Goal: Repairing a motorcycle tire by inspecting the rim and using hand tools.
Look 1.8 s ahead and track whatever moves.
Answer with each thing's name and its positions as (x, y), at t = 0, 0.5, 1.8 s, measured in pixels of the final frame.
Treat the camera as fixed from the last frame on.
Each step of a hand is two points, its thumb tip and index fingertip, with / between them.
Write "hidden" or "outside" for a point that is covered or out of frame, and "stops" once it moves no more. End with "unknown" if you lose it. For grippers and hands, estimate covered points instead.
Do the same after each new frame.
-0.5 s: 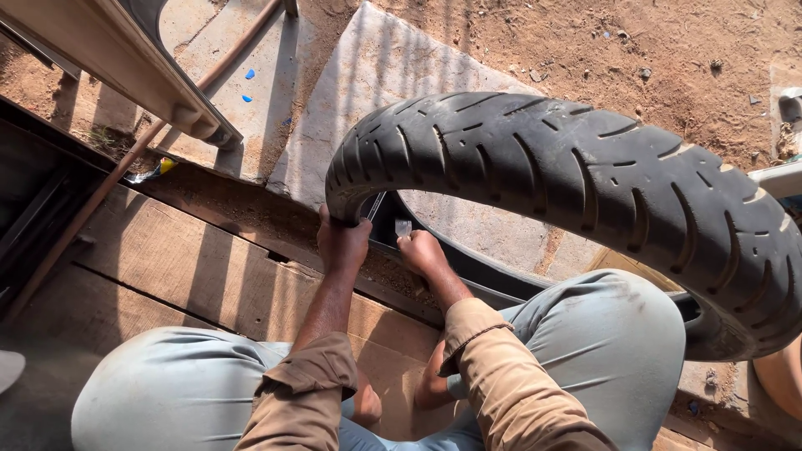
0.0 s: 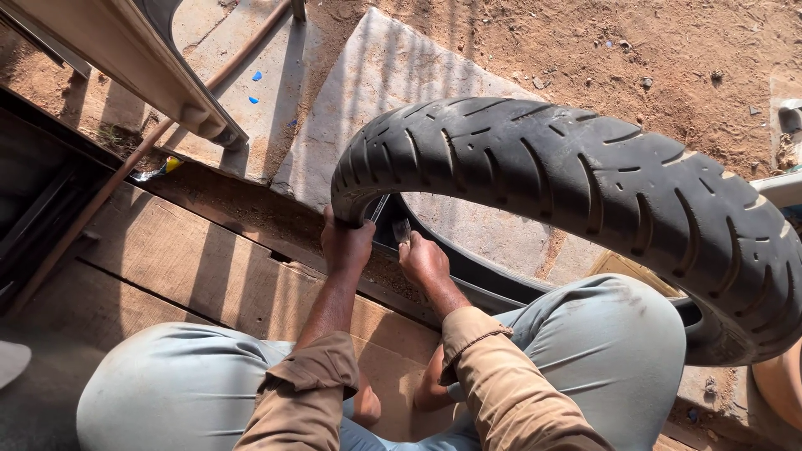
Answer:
black motorcycle tire: (566, 190) (568, 188) (555, 204)
left hand: (366, 223)/(338, 204) (367, 224)/(338, 203) (360, 232)/(329, 219)

